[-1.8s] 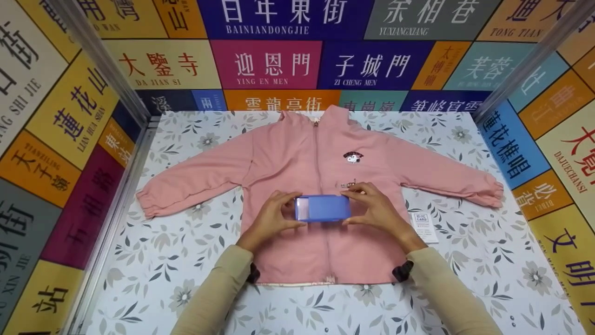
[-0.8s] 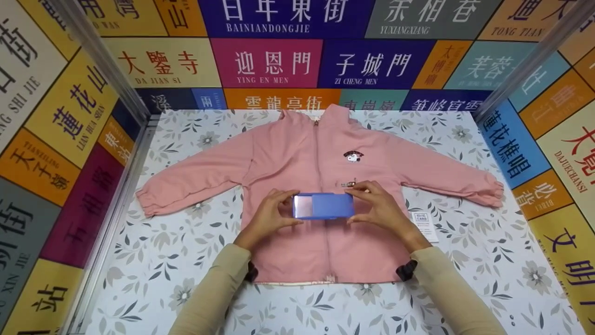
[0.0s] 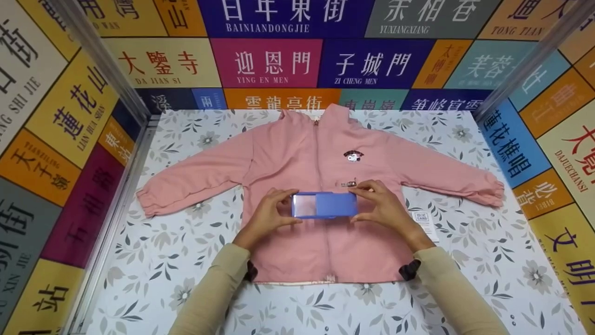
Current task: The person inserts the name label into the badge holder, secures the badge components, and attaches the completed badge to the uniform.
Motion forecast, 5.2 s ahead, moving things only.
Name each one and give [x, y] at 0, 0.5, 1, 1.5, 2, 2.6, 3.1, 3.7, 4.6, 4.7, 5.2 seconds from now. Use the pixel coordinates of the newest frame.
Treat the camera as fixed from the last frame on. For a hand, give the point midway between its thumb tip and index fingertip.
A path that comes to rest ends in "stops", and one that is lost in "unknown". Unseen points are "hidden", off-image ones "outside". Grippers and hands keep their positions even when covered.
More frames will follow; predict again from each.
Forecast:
blue badge holder back cover: [336, 205] [338, 204] [343, 202] [349, 200] [348, 203] stops
right hand: [355, 201] [359, 201] [363, 199] [369, 197] [367, 200] [365, 200] [365, 201] [365, 201] [370, 197] [371, 197] [394, 194]

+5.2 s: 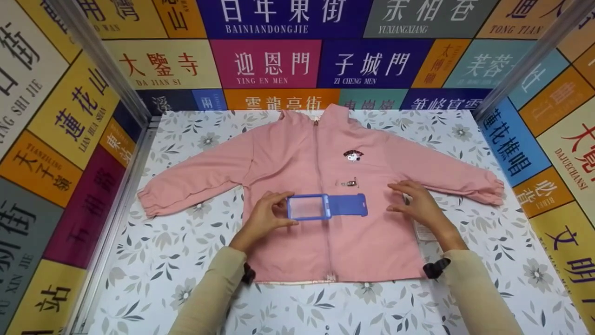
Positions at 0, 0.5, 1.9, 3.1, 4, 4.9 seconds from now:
white printed name label: [423, 232] [423, 232] [423, 232] [428, 225] [437, 213] [397, 205]
right hand: [394, 193] [424, 202] [432, 208] [433, 207] [439, 193] [403, 190]

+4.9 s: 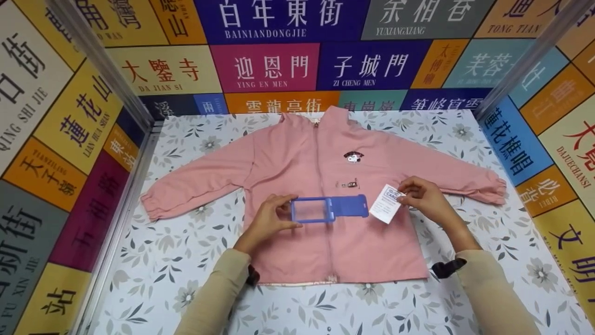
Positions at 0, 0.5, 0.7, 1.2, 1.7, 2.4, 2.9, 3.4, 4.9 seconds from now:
white printed name label: [387, 204] [365, 202] [358, 201] [349, 201] [344, 203] [339, 205] [336, 206] [333, 207] [326, 210]
right hand: [403, 191] [381, 191] [374, 191] [364, 192] [360, 194] [355, 200] [350, 202] [347, 203] [339, 204]

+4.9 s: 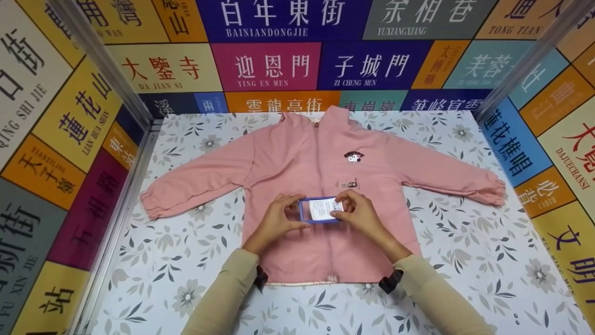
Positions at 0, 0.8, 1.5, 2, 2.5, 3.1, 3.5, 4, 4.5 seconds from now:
white printed name label: [326, 209] [323, 209] [321, 209] [321, 209] [320, 208] [319, 208] [315, 208] stops
right hand: [339, 204] [335, 203] [334, 203] [334, 203] [337, 197] [352, 189] [360, 190] [364, 198] [365, 202]

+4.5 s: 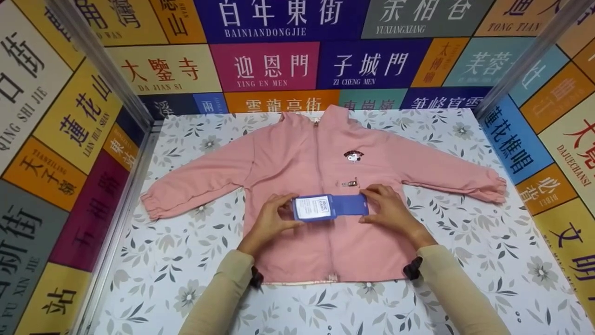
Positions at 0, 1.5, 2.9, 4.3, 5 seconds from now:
blue badge holder back cover: [349, 205] [352, 207] [357, 192] [349, 206] [348, 209]
right hand: [366, 201] [366, 202] [372, 189] [366, 199] [366, 201]

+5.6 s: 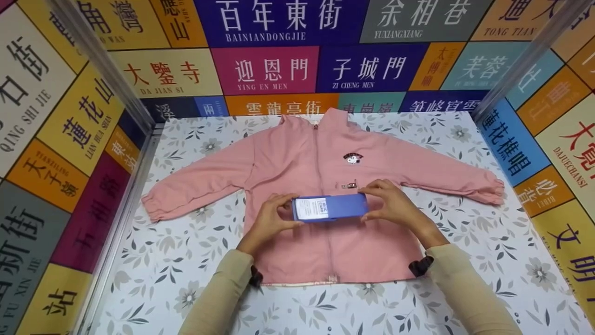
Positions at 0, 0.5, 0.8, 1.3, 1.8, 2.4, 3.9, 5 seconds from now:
blue badge holder back cover: [347, 206] [346, 205] [345, 206] [344, 207] [339, 207] [335, 209] [326, 209] [323, 209]
right hand: [365, 201] [365, 201] [364, 201] [363, 201] [359, 203] [355, 204] [346, 205] [342, 204]

